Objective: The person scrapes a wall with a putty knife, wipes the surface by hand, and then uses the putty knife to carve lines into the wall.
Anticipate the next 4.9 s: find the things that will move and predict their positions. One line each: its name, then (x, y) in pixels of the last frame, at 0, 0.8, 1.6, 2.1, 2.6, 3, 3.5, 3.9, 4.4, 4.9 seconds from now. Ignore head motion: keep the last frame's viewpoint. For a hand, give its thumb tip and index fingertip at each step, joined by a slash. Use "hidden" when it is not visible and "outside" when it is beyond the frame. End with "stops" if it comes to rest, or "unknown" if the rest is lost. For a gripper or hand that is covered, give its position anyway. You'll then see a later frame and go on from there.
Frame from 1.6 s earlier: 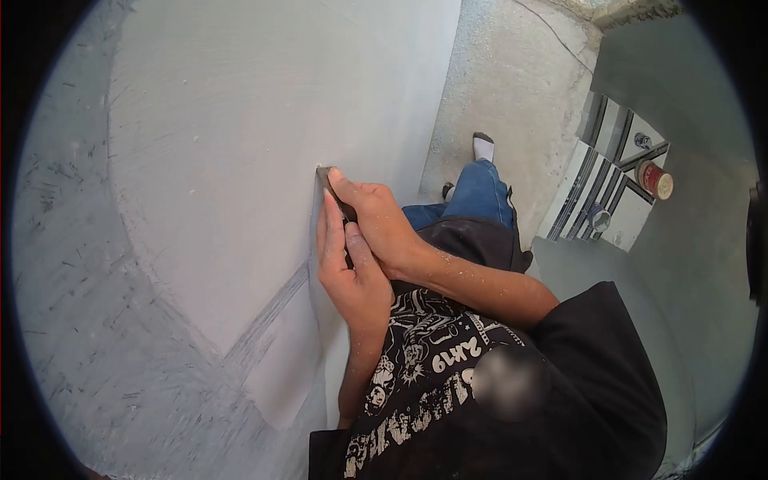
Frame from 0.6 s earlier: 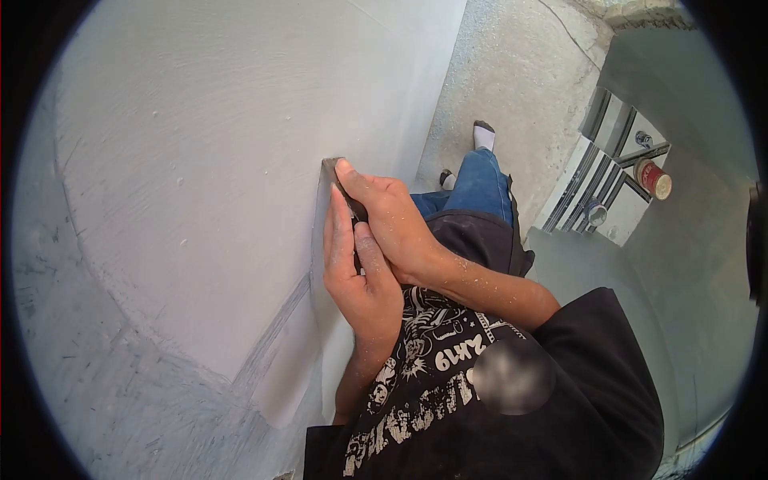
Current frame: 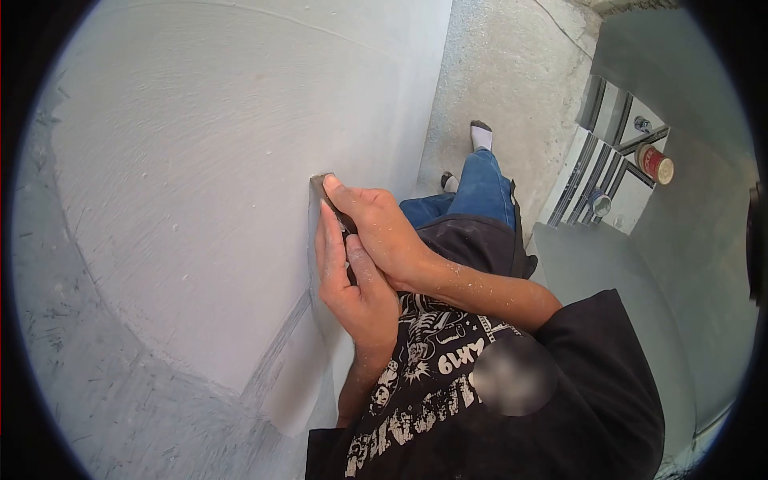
putty knife with wooden handle: (348, 226) (358, 131) (436, 127) (584, 178) (587, 163) (556, 149) (492, 182) (464, 342) (415, 417) (372, 457)
left hand: (351, 241)/(325, 206) (363, 143)/(336, 111) (437, 123)/(407, 93) (455, 277)/(408, 265) (319, 332)/(273, 384) (348, 286)/(301, 313) (316, 346)/(275, 393) (418, 355)/(402, 334) (443, 415)/(429, 428) (387, 473)/(370, 475)
right hand: (332, 180)/(326, 223) (345, 87)/(338, 129) (414, 61)/(409, 100) (580, 160)/(578, 162) (581, 155)/(579, 157) (544, 141)/(537, 142) (504, 197)/(463, 167) (491, 350)/(462, 345) (385, 411)/(376, 403) (341, 471)/(310, 462)

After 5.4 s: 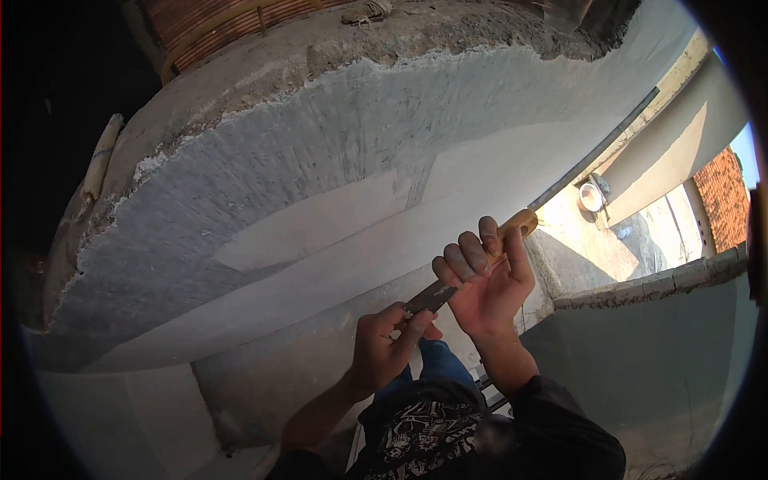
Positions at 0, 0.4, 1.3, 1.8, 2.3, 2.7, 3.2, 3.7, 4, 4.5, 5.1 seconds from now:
putty knife with wooden handle: (466, 271) (498, 241) (466, 203) (471, 209) (479, 209) (478, 217) (483, 218) (473, 222) (474, 220) (465, 207) (482, 207)
left hand: (426, 316)/(429, 318) (379, 305)/(385, 319) (296, 130)/(242, 90) (307, 133)/(247, 88) (313, 134)/(253, 83) (315, 136)/(253, 83) unknown
right hand: (517, 226)/(496, 247) (558, 211)/(524, 208) (541, 255)/(481, 217) (535, 266)/(484, 224) (533, 254)/(484, 217) (529, 266)/(492, 226) (526, 260)/(488, 222) (517, 265)/(476, 227) (522, 265)/(485, 230) (524, 262)/(482, 225) (532, 254)/(491, 217)

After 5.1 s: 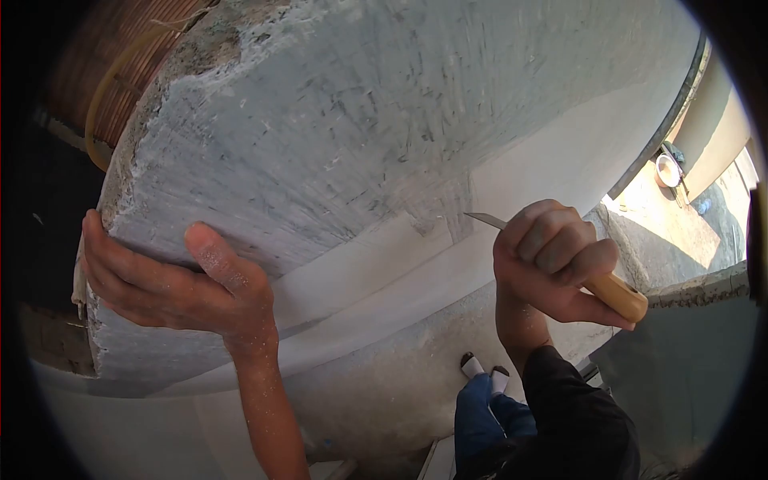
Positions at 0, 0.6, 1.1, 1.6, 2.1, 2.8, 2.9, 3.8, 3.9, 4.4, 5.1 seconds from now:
putty knife with wooden handle: (552, 254) (526, 251) (534, 245) (544, 257) (558, 268) (550, 269) (526, 261) (497, 278) (458, 314) (427, 353) (412, 344)
right hand: (628, 327)/(566, 275) (631, 334)/(569, 283) (619, 326)/(559, 274) (617, 326)/(552, 275) (631, 333)/(571, 283) (616, 343)/(548, 281) (608, 340)/(540, 279) (614, 336)/(503, 301) (517, 388)/(467, 324) (403, 432)/(431, 390) (399, 427)/(422, 371)

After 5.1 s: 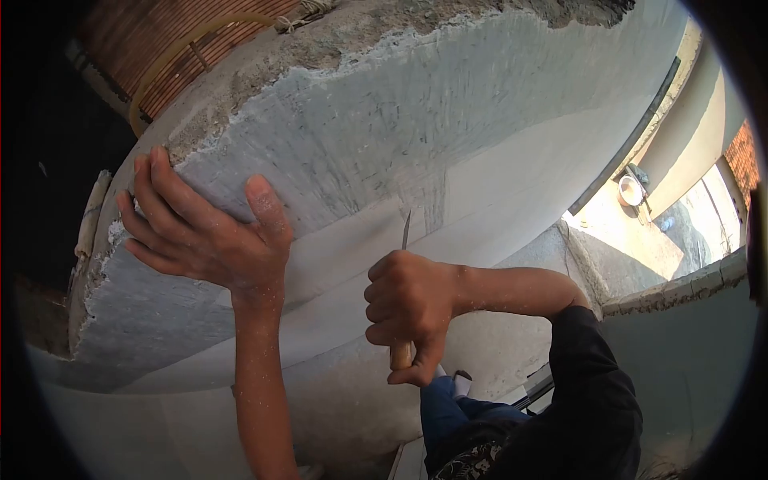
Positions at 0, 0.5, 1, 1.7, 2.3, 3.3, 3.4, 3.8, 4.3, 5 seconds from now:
putty knife with wooden handle: (402, 295) (402, 308) (400, 304) (407, 292) (415, 277) (409, 294) (403, 304) (410, 316) (413, 317) (406, 279)
right hand: (393, 370)/(410, 319) (405, 385)/(413, 333) (397, 378)/(412, 329) (407, 370)/(419, 323) (407, 357)/(421, 309) (406, 388)/(417, 337) (401, 379)/(412, 330) (400, 377)/(417, 328) (409, 384)/(419, 333) (394, 357)/(411, 305)

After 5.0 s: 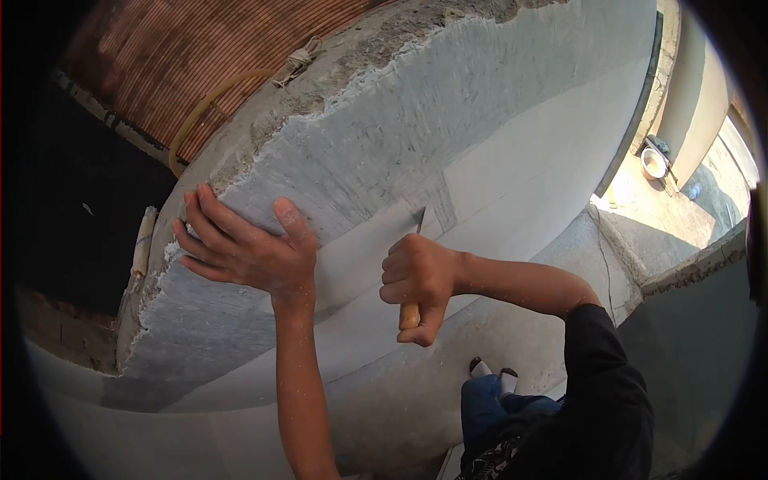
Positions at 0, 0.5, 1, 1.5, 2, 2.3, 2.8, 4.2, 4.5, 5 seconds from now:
putty knife with wooden handle: (414, 269) (415, 261) (429, 305) (424, 308) (421, 300) (425, 307) (423, 292) (469, 214) (471, 225) (476, 225)
right hand: (409, 337)/(422, 291) (408, 339)/(421, 296) (430, 368)/(436, 320) (419, 364)/(429, 319) (420, 362)/(428, 316) (417, 361)/(428, 316) (416, 357)/(428, 309) (564, 244)/(486, 226) (562, 265)/(483, 238) (563, 267)/(492, 241)

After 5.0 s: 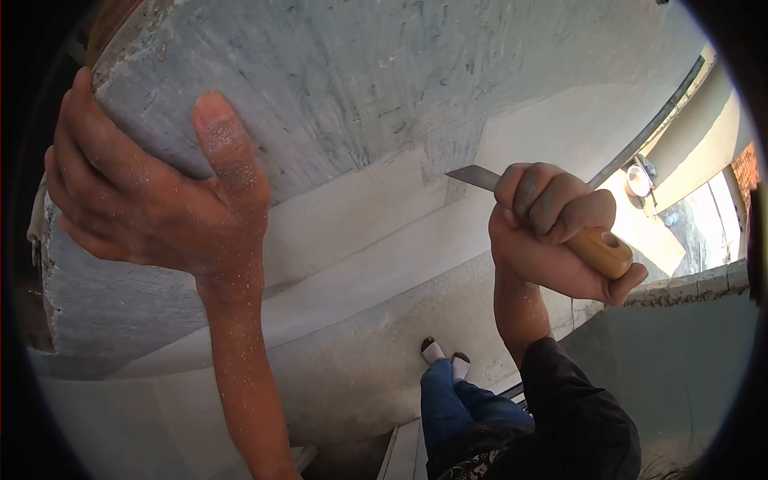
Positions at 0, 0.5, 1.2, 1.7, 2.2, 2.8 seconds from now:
putty knife with wooden handle: (540, 211) (540, 206) (535, 218) (554, 224) (557, 243) (527, 216)
right hand: (645, 298)/(566, 242) (639, 296)/(561, 235) (620, 315)/(549, 246) (628, 291)/(546, 235) (628, 337)/(566, 271) (607, 302)/(526, 233)

